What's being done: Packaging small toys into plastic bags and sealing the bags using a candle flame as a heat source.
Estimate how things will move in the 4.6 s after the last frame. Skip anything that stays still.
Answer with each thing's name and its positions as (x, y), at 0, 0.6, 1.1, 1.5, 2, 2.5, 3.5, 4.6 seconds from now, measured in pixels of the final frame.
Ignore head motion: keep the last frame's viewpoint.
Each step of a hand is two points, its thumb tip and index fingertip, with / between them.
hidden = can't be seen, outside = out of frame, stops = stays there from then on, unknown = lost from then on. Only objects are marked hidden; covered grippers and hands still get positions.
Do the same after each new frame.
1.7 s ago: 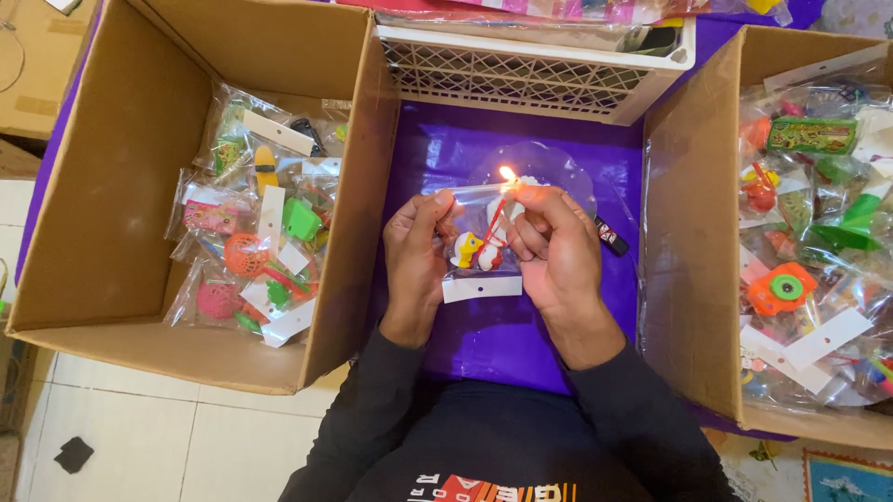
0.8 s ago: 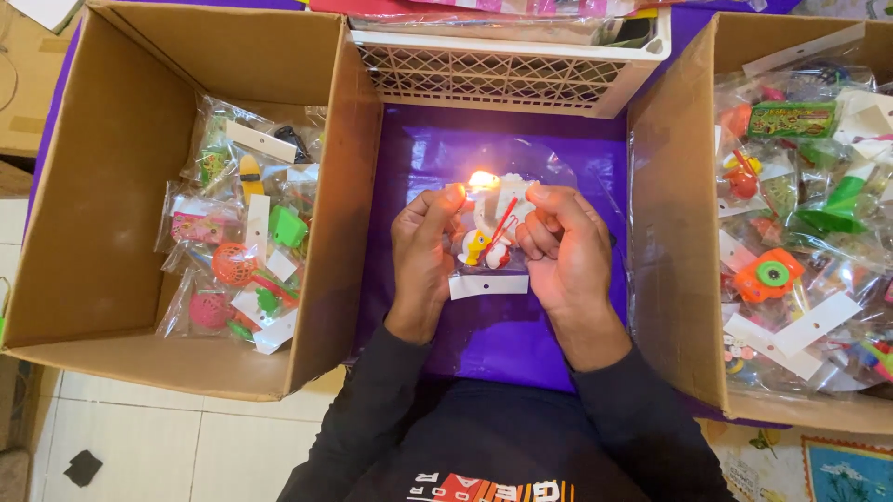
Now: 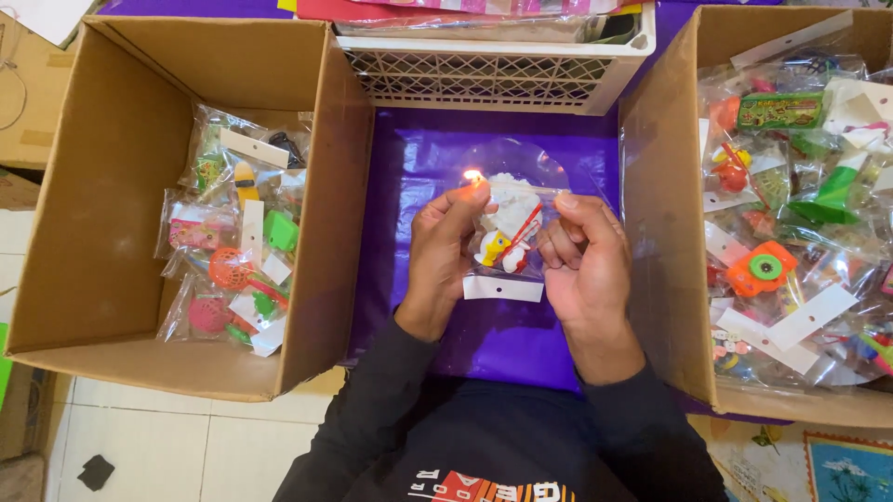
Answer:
clear bag with yellow, white and red duck toy: (508, 243) (489, 246) (451, 242) (444, 239) (448, 234) (473, 232) (506, 236) (471, 292)
left hand: (486, 188)/(484, 201) (463, 193)/(462, 200) (420, 211)/(415, 211) (401, 203)/(400, 210) (407, 196)/(404, 207) (433, 190)/(434, 197) (474, 188)/(468, 196) (462, 281)/(439, 274)
right hand: (563, 201)/(572, 219) (540, 199)/(552, 220) (493, 210)/(497, 212) (481, 202)/(489, 212) (485, 195)/(495, 205) (512, 193)/(519, 196) (552, 204)/(559, 213) (481, 299)/(492, 263)

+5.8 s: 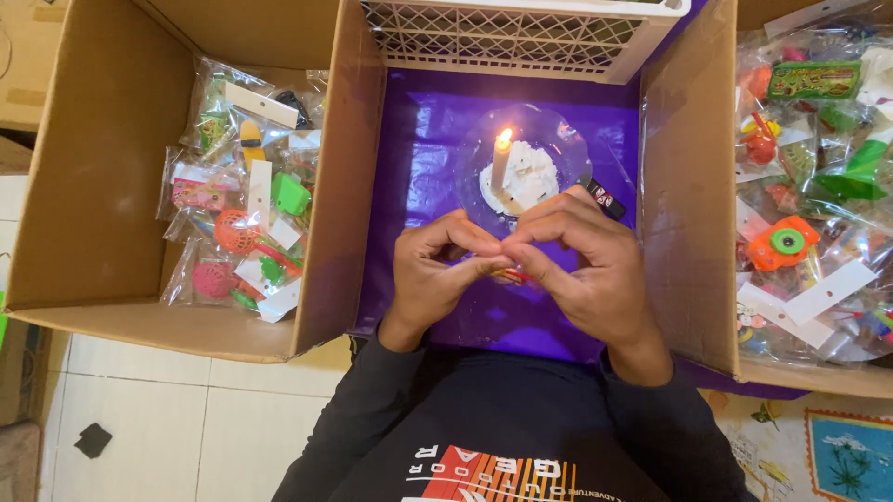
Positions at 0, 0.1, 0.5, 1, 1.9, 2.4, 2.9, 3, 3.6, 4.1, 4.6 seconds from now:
clear bag with yellow, white and red duck toy: (507, 272) (506, 268) (503, 254) (499, 240) (497, 235) (485, 227) (481, 220) (479, 221) (467, 208) (458, 225) (472, 258)
left hand: (513, 260)/(498, 251) (505, 250)/(490, 243) (501, 234)/(481, 231) (486, 222)/(466, 226) (473, 207)/(477, 194) (454, 200)/(458, 186) (447, 197)/(437, 169) (444, 195)/(434, 181) (426, 178)/(419, 174) (459, 226)/(442, 226) (472, 239)/(488, 231)
right hand: (507, 242)/(506, 248) (519, 241)/(514, 211) (524, 224)/(518, 232) (530, 226)/(528, 221) (549, 204)/(543, 210) (541, 201)/(525, 195) (521, 195)/(522, 193) (518, 193)/(519, 192) (500, 165)/(504, 163) (490, 205)/(492, 181) (507, 227)/(495, 219)

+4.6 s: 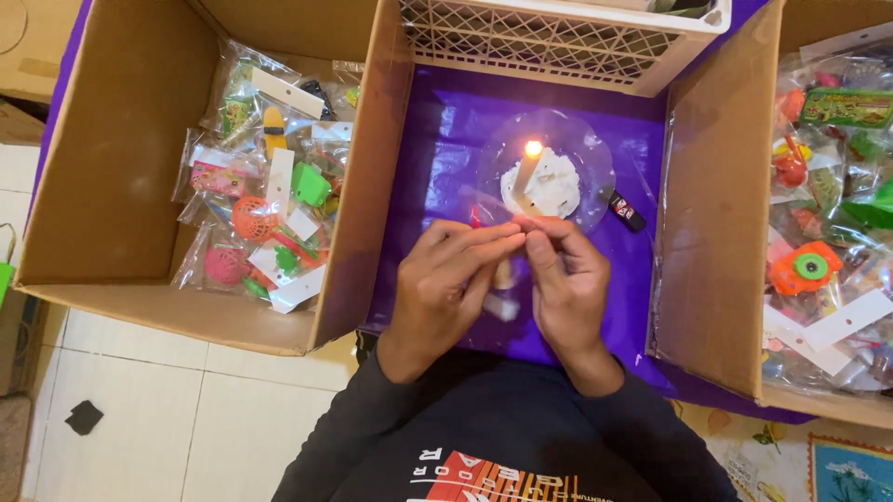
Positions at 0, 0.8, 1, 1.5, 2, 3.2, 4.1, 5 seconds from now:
clear bag with yellow, white and red duck toy: (500, 265) (500, 243) (499, 240) (505, 235) (494, 232) (515, 227) (548, 223) (562, 230)
left hand: (504, 246)/(523, 239) (472, 201)/(468, 193) (465, 193)/(465, 201) (460, 191)/(459, 185) (446, 179)/(450, 198) (461, 170)/(461, 192) (503, 158)/(500, 184) (532, 160)/(522, 180)
right hand: (536, 236)/(523, 226) (544, 192)/(541, 197) (538, 186)/(540, 193) (542, 174)/(544, 187) (531, 168)/(532, 184) (550, 159)/(546, 169) (597, 165)/(589, 172) (622, 179)/(617, 187)

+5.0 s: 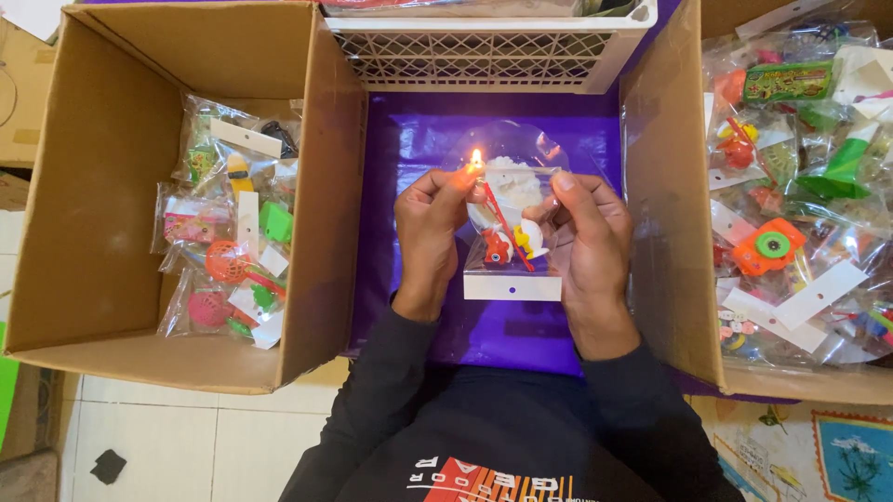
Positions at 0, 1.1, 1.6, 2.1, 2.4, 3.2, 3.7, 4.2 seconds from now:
clear bag with yellow, white and red duck toy: (512, 234) (449, 234) (453, 265) (472, 271) (466, 268) (471, 253) (482, 256) (484, 255)
left hand: (472, 170)/(468, 191) (402, 177)/(404, 198) (438, 220)/(435, 221) (471, 239)/(466, 235) (459, 224)/(455, 225) (450, 213)/(449, 215) (479, 245)/(481, 214) (467, 224)/(467, 227)
right hand: (562, 179)/(560, 186) (487, 169)/(487, 179) (506, 247)/(504, 200) (493, 239)/(494, 238) (503, 235)/(506, 220) (503, 234)/(510, 198) (506, 222)/(506, 231) (497, 236)/(503, 203)

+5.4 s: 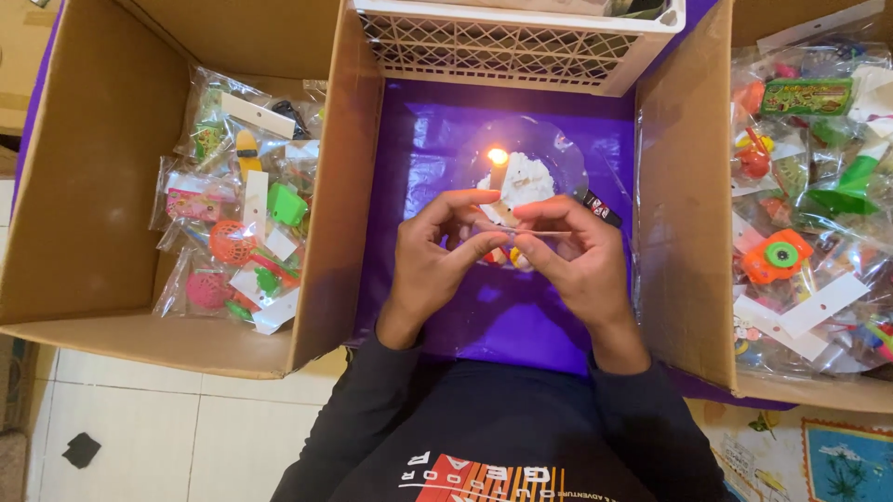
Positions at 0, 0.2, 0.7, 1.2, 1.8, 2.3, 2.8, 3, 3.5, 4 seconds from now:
clear bag with yellow, white and red duck toy: (507, 251) (505, 250) (503, 251) (475, 263) (439, 307) (257, 206) (193, 284) stops
left hand: (512, 237)/(496, 195) (510, 240)/(492, 191) (503, 239)/(499, 227) (473, 226)/(468, 188) (398, 295)/(389, 280) (299, 336)/(271, 303) (278, 330)/(268, 335) (278, 325)/(242, 357) (336, 335)/(310, 316) (709, 400)/(713, 273)
right hand: (514, 236)/(518, 215) (515, 235)/(513, 233) (513, 233)/(515, 225) (511, 256)/(527, 208) (442, 322)/(438, 292) (244, 235)/(244, 179) (419, 294)/(408, 272) (450, 309)/(437, 294) (612, 479)/(593, 474) (776, 288)/(802, 227)

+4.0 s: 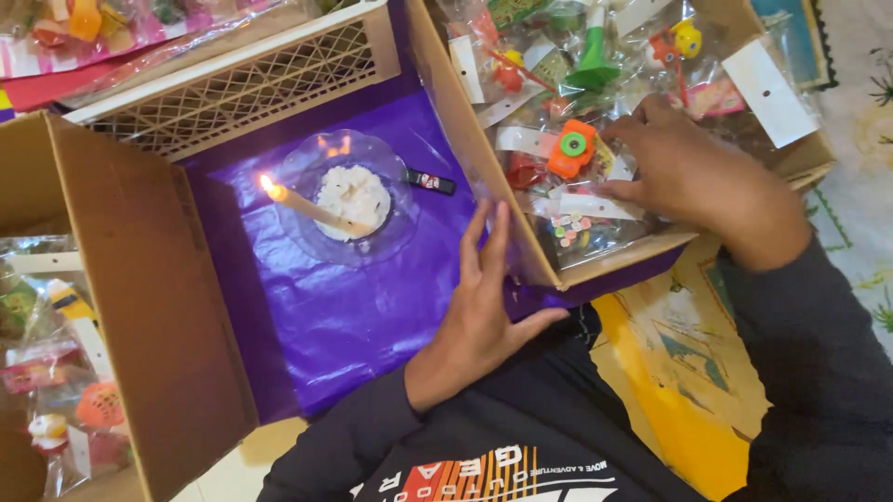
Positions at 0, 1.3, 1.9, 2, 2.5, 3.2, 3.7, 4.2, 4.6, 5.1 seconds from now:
clear bag with green toy trumpet: (593, 56) (631, 49) (571, 216) (506, 260) (366, 353) (376, 344) (411, 338) stops
left hand: (566, 316)/(503, 208) (557, 286)/(529, 201) (568, 325)/(470, 149) (553, 354)/(507, 182) (363, 303)/(373, 275) (375, 278)/(379, 270) (394, 300)/(386, 273) (391, 286)/(386, 274) (385, 285)/(389, 286) (376, 300)/(389, 283)
right hand: (599, 192)/(601, 130) (661, 87)/(652, 42) (646, 126)/(664, 105) (598, 153)/(627, 132) (435, 248)/(441, 258) (410, 273)/(407, 263) (420, 282)/(415, 270) (413, 278)/(406, 270) (413, 275)/(403, 275) (422, 267)/(399, 278)

